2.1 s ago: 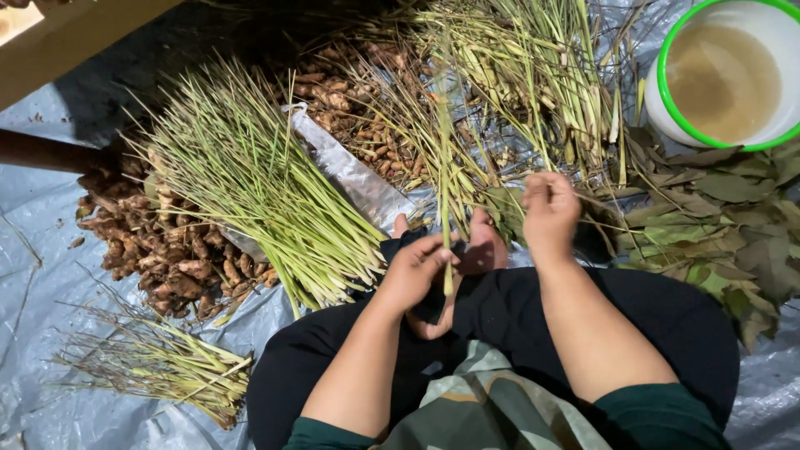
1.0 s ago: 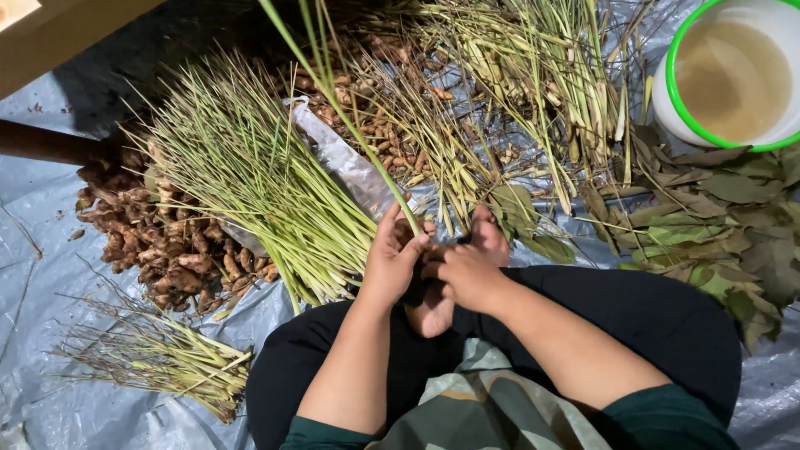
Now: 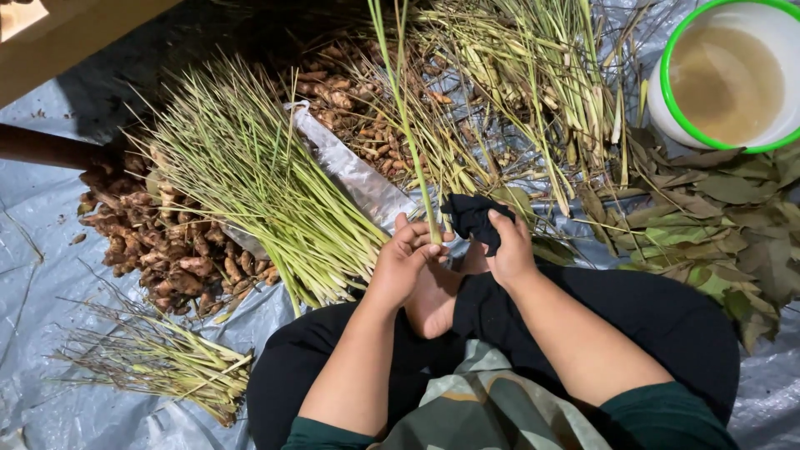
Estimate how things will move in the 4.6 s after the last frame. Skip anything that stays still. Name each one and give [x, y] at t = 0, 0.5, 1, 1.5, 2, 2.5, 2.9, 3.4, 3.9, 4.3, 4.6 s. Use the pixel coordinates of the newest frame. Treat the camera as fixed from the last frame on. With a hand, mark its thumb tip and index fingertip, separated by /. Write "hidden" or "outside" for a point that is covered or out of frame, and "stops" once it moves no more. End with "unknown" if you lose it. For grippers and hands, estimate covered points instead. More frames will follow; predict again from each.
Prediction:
pale green lemongrass stalk: [409, 131] [474, 143] [521, 153] [516, 148] [410, 152] [346, 204] [345, 169] [349, 152] [358, 172] [366, 164] [379, 165]
black cloth: [475, 216] [498, 235] [502, 228] [502, 224] [487, 232] [478, 237] [494, 202] [439, 256] [439, 246] [440, 271] [436, 267]
peeled lemongrass sheath: hidden hidden hidden hidden [440, 171] [457, 198] [492, 166] stops
left hand: [435, 246]/[436, 227] [459, 269]/[461, 250] [469, 279]/[458, 258] [469, 281]/[461, 259] [464, 263]/[459, 244] [409, 228]/[407, 225] [409, 227]/[401, 204] [431, 241]/[428, 226] [419, 234]/[420, 215] [415, 230]/[422, 223] [426, 229]/[431, 224]
right hand: [490, 208]/[489, 219] [490, 203]/[486, 218] [486, 213]/[472, 211] [489, 217]/[476, 219] [460, 240]/[462, 233] [454, 240]/[458, 240] [502, 190]/[498, 192] [425, 255]/[437, 263] [436, 251]/[440, 237] [454, 230]/[447, 254] [442, 248]/[435, 256]

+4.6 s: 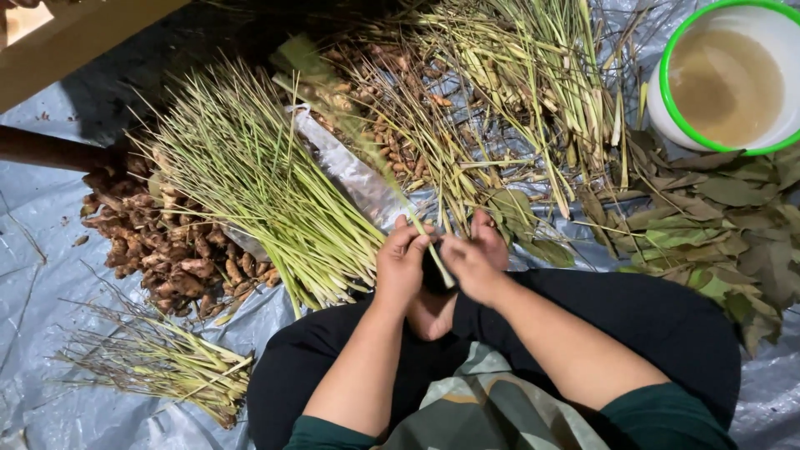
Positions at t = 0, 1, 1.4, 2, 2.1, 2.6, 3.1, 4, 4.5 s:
pale green lemongrass stalk: [381, 169] [437, 156] [450, 156] [460, 134] [475, 140] [497, 136] [487, 225] [461, 275] [498, 271]
black cloth: [438, 267] [467, 207] [469, 218] [468, 219] [458, 227] [458, 232] [482, 223] [458, 303] [496, 278]
left hand: [429, 232]/[433, 227] [423, 234]/[431, 207] [424, 233]/[437, 225] [434, 239]/[447, 232] [444, 243]/[456, 237] [459, 262]/[453, 265] [455, 313]/[465, 326] [475, 351]/[469, 343] [477, 370]/[472, 365]
right hand: [444, 251]/[438, 260] [465, 225]/[463, 209] [497, 205]/[490, 201] [492, 213]/[489, 202] [479, 222]/[473, 209] [454, 228]/[456, 228] [501, 196]/[485, 203] [459, 291]/[458, 291] [506, 250]/[507, 259]

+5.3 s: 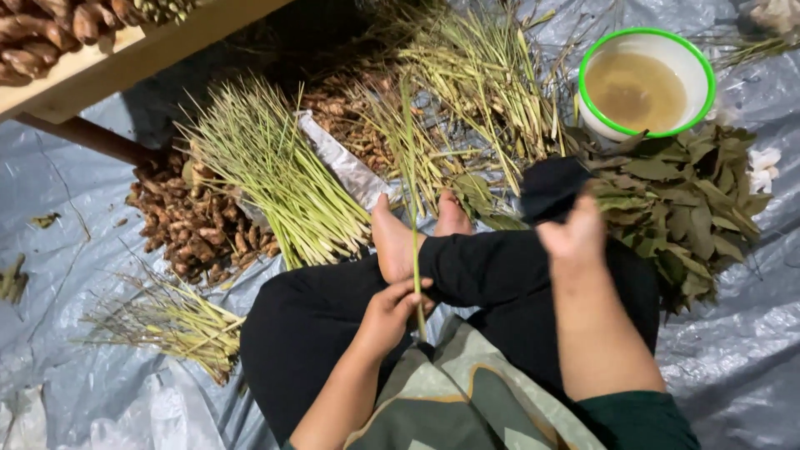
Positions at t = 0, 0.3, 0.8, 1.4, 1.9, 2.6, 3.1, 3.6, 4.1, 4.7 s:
pale green lemongrass stalk: [414, 219] [442, 216] [478, 238] [502, 242] [519, 250] [428, 235] [464, 236] [514, 260] [372, 257] [231, 173]
black cloth: [552, 189] [432, 257] [480, 245] [519, 228] [547, 210] [482, 232] [455, 258] [573, 204] [420, 282] [456, 256]
left hand: [420, 298]/[428, 287] [435, 294]/[438, 288] [452, 311]/[458, 311] [452, 319]/[458, 323] [456, 325]/[462, 332] [438, 298]/[435, 294] [447, 320]/[442, 317] [458, 337]/[451, 331] [407, 285]/[405, 280] [312, 232]/[301, 229]
right hand: [583, 172]/[563, 168] [444, 244]/[440, 249] [482, 220]/[485, 230] [527, 203]/[518, 208] [575, 187]/[566, 188] [514, 216]/[496, 216] [452, 241]/[455, 241] [609, 170]/[594, 180] [413, 281]/[433, 306] [454, 237]/[462, 264]

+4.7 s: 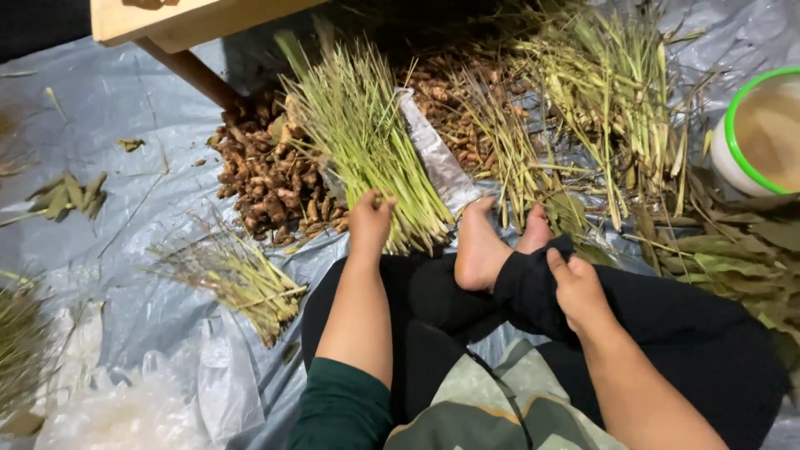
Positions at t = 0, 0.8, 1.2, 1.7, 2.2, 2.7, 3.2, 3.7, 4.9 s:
black cloth: [545, 265] [766, 254] [711, 235] [688, 231] [672, 241] [610, 224] [610, 232] [573, 275] [588, 255]
yellowish lemongrass stalk: hidden [632, 154] [632, 154] [632, 154] [632, 154] [613, 156] [590, 122] [460, 208] [451, 163]
small bunch of dry lemongrass: [509, 148] [509, 148] [509, 148] [509, 148] [528, 156] [531, 147] [520, 150] stops
left hand: [394, 202]/[382, 196] [432, 198]/[433, 201] [574, 238]/[577, 212] [572, 184]/[582, 177] [522, 188]/[496, 167] [530, 190]/[509, 161] [553, 222]/[554, 208] [487, 258]/[486, 245] [493, 250]/[482, 241]
right hand: [548, 244]/[550, 275] outside [763, 202]/[757, 230] [732, 205]/[730, 223] [680, 207]/[679, 228] [616, 237]/[622, 223] [589, 224]/[601, 220] [548, 278]/[555, 271] [568, 245]/[571, 250]

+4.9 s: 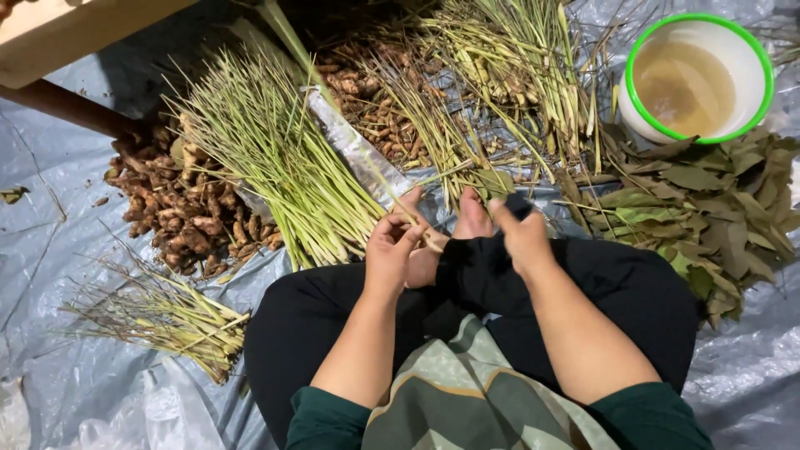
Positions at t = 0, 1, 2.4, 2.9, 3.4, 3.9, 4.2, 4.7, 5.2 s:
black cloth: [514, 212] [512, 225] [466, 242] [473, 245] [521, 224] [511, 198] [456, 238] [452, 236] [528, 208]
yellowish lemongrass stalk: [356, 148] [509, 156] [371, 154] [357, 191] [294, 232] [431, 176] [509, 200] [504, 148] [545, 191]
dry lemongrass sheath strip: hidden hidden [453, 196] [469, 208] [560, 190] hidden hidden hidden hidden
left hand: [422, 227]/[411, 220] [467, 275]/[463, 260] [436, 235]/[432, 233] [440, 237]/[434, 233] [372, 218]/[369, 218] [431, 235]/[431, 223] [446, 242]/[454, 241] [450, 246]/[452, 248] [461, 291]/[469, 300]
right hand: [494, 206]/[497, 210] [487, 216]/[493, 215] [449, 254]/[457, 246] [449, 248]/[454, 245] [506, 203]/[511, 207] [538, 176]/[513, 164] [510, 222]/[444, 194] [458, 225]/[472, 190] [540, 179]/[522, 197]

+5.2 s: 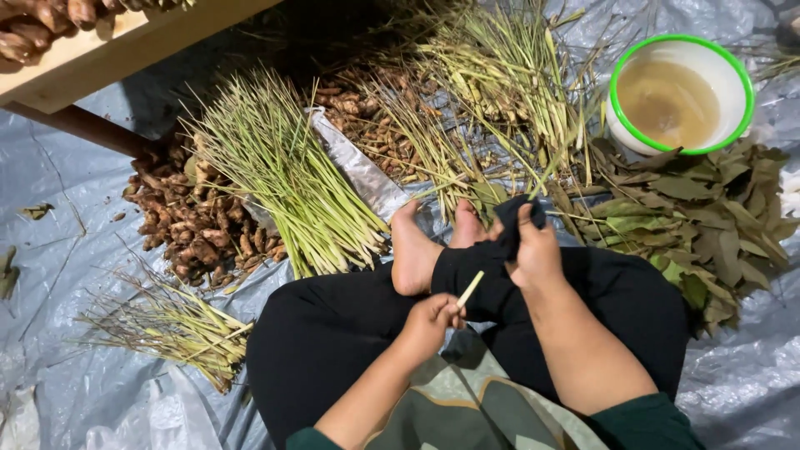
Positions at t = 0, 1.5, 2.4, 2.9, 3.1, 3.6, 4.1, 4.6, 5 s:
black cloth: [516, 225] [660, 179] [456, 260] [485, 248] [510, 235] [552, 226] [540, 201] [462, 249] [499, 234]
yellowish lemongrass stalk: [528, 206] [456, 240] [458, 244] [477, 243] [493, 243] [514, 250] [455, 244] [466, 246] [493, 239]
left hand: [456, 307]/[464, 315] [436, 307]/[443, 306] [450, 308]/[449, 293] [458, 314]/[455, 306] [457, 319]/[456, 313] [462, 321]/[462, 320] [452, 303]/[445, 295] [450, 303]/[443, 297] [456, 310]/[450, 305]
right hand: [526, 198]/[510, 215] [715, 179]/[688, 157] [449, 249]/[457, 249] [473, 235]/[484, 228] [497, 221]/[509, 215] [548, 201]/[557, 207] [576, 184]/[551, 180] [463, 233]/[474, 228] [501, 209]/[514, 215]

